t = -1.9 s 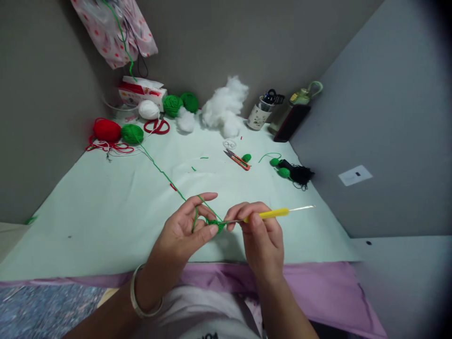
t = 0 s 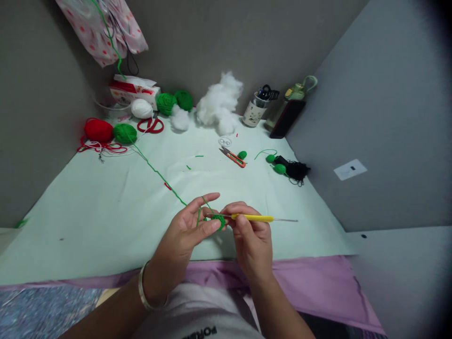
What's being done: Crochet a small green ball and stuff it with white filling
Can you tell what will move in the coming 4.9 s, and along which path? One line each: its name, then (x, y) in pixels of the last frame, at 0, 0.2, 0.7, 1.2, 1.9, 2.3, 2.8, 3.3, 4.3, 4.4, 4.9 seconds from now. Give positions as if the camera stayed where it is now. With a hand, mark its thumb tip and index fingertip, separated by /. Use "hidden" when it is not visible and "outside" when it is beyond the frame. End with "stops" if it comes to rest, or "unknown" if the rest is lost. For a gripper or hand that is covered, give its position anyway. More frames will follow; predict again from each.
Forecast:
yellow-handled crochet hook: (256, 218) (266, 215) (260, 212) (273, 223) (271, 238) (265, 250) (253, 265) (267, 249) (261, 219) (263, 220) (262, 231)
small green crochet piece: (218, 221) (213, 220) (221, 221) (214, 221) (208, 211) (208, 211) (207, 211) (209, 219) (223, 225) stops
left hand: (225, 217)/(221, 196) (221, 217)/(221, 198) (221, 216)/(222, 202) (219, 217)/(220, 202) (209, 215)/(212, 198) (208, 214)/(212, 201) (208, 213)/(208, 195) (215, 214)/(218, 196) (230, 223)/(227, 199) (228, 222)/(227, 201) (229, 219)/(223, 193)
right hand: (237, 215)/(228, 213) (250, 210)/(240, 212) (246, 208)/(236, 212) (248, 217)/(237, 220) (238, 224)/(226, 225) (233, 229)/(220, 227) (224, 233)/(214, 228) (235, 232)/(224, 224) (242, 216)/(231, 213) (243, 215)/(231, 214) (235, 221)/(225, 214)

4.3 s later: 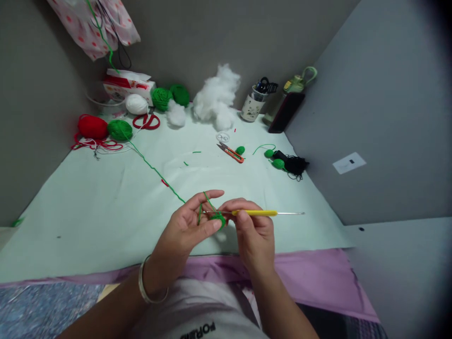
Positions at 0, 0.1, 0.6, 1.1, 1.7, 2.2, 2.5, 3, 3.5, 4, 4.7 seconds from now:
yellow-handled crochet hook: (257, 213) (259, 214) (258, 225) (276, 212) (272, 217) (267, 216) (231, 263) (264, 232) (256, 206) (271, 219) (275, 231)
small green crochet piece: (219, 220) (219, 219) (222, 219) (214, 216) (215, 219) (219, 224) (214, 218) (214, 216) (217, 220) (210, 219) (208, 215)
left hand: (225, 218)/(223, 194) (224, 216)/(223, 196) (225, 214)/(219, 188) (218, 210)/(217, 207) (219, 213)/(216, 210) (223, 214)/(221, 192) (220, 213)/(209, 182) (217, 208)/(218, 191) (219, 215)/(217, 193) (215, 216)/(213, 195) (215, 209)/(215, 189)
right hand: (238, 210)/(227, 208) (239, 210)/(227, 209) (231, 215)/(221, 209) (255, 204)/(244, 204) (249, 211)/(238, 212) (245, 211)/(235, 214) (218, 229)/(209, 219) (234, 217)/(224, 211) (242, 204)/(232, 209) (244, 214)/(230, 217) (244, 220)/(231, 216)

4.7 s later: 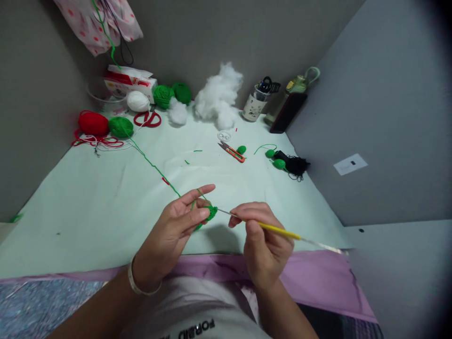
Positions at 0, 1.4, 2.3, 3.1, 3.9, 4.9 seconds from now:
yellow-handled crochet hook: (278, 231) (258, 203) (257, 208) (272, 221) (260, 212) (255, 215)
left hand: (217, 208)/(217, 188) (216, 210)/(224, 195) (216, 213)/(218, 198) (214, 207)/(216, 191) (216, 207)/(220, 197) (215, 212)/(216, 195)
right hand: (247, 219)/(234, 215) (246, 200)/(238, 206) (239, 206)/(232, 210) (240, 215)/(229, 212) (234, 208)/(224, 208) (232, 212)/(222, 214)

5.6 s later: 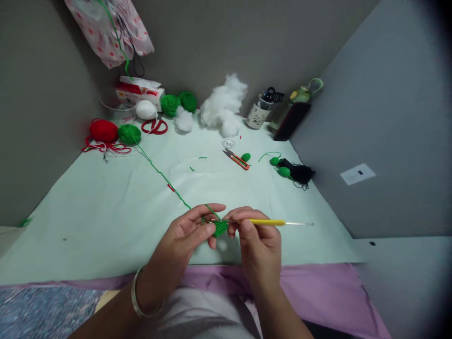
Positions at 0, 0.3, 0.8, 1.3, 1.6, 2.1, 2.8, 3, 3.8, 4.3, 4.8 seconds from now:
yellow-handled crochet hook: (266, 222) (268, 217) (277, 232) (274, 230) (262, 219) (273, 241) (267, 233) (243, 273) (272, 221) (278, 242) (262, 262)
small green crochet piece: (220, 228) (217, 230) (214, 225) (212, 223) (221, 228) (211, 225) (220, 228) (217, 227) (215, 230) (213, 226) (217, 229)
left hand: (222, 224)/(226, 210) (217, 225)/(221, 210) (218, 221)/(220, 203) (215, 216)/(223, 206) (223, 225)/(226, 207) (215, 224)/(216, 202) (226, 225)/(223, 202) (221, 220)/(222, 201) (219, 230)/(221, 210) (219, 221)/(221, 202) (221, 218)/(225, 205)
right hand: (240, 217)/(231, 219) (248, 215)/(235, 223) (247, 224)/(234, 225) (245, 221)/(234, 220) (238, 214)/(227, 216) (240, 231)/(226, 230) (234, 225)/(224, 223) (225, 237)/(214, 228) (247, 220)/(235, 226) (248, 231)/(235, 227) (230, 237)/(221, 227)

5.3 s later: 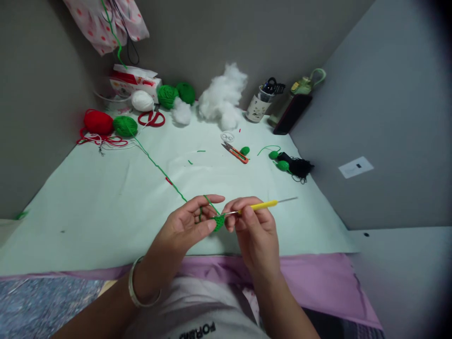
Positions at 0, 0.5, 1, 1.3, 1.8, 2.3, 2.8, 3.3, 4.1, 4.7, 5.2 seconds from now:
yellow-handled crochet hook: (260, 206) (273, 239) (272, 220) (237, 264) (264, 213) (260, 210) (270, 215) (259, 266) (264, 217) (265, 213) (275, 218)
small green crochet piece: (218, 222) (209, 222) (214, 223) (214, 218) (216, 224) (218, 228) (212, 225) (214, 230) (215, 222) (207, 225) (212, 224)
left hand: (218, 218)/(222, 200) (213, 223)/(216, 202) (216, 217)/(218, 195) (220, 216)/(219, 196) (217, 219)/(222, 200) (219, 225)/(221, 199) (215, 227)/(216, 200) (217, 221)/(221, 198) (216, 215)/(220, 197) (209, 225)/(215, 204) (216, 223)/(217, 201)
right hand: (245, 206)/(235, 213) (238, 229)/(224, 228) (245, 216)/(232, 219) (218, 233)/(207, 222) (242, 210)/(234, 212) (243, 209)/(234, 215) (247, 213)/(235, 221) (224, 234)/(217, 227) (242, 212)/(232, 215) (244, 212)/(232, 220) (252, 215)/(240, 221)

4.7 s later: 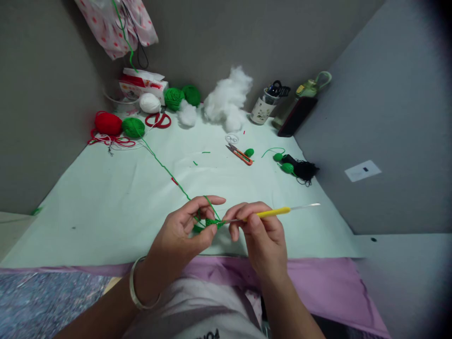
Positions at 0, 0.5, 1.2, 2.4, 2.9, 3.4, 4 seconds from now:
yellow-handled crochet hook: (271, 213) (281, 218) (267, 279) (240, 263) (265, 216) (275, 213) (290, 239)
small green crochet piece: (213, 224) (218, 223) (216, 219) (222, 217) (225, 226) (217, 222) (219, 219)
left hand: (215, 225)/(221, 203) (222, 222)/(222, 201) (219, 221)/(220, 196) (227, 215)/(224, 193) (228, 222)/(232, 202) (222, 222)/(223, 199) (226, 218)/(229, 195)
right hand: (251, 212)/(239, 220) (259, 215)/(246, 220) (228, 239)/(218, 232) (226, 228)/(217, 214) (244, 213)/(234, 213) (251, 213)/(239, 219) (253, 227)/(241, 222)

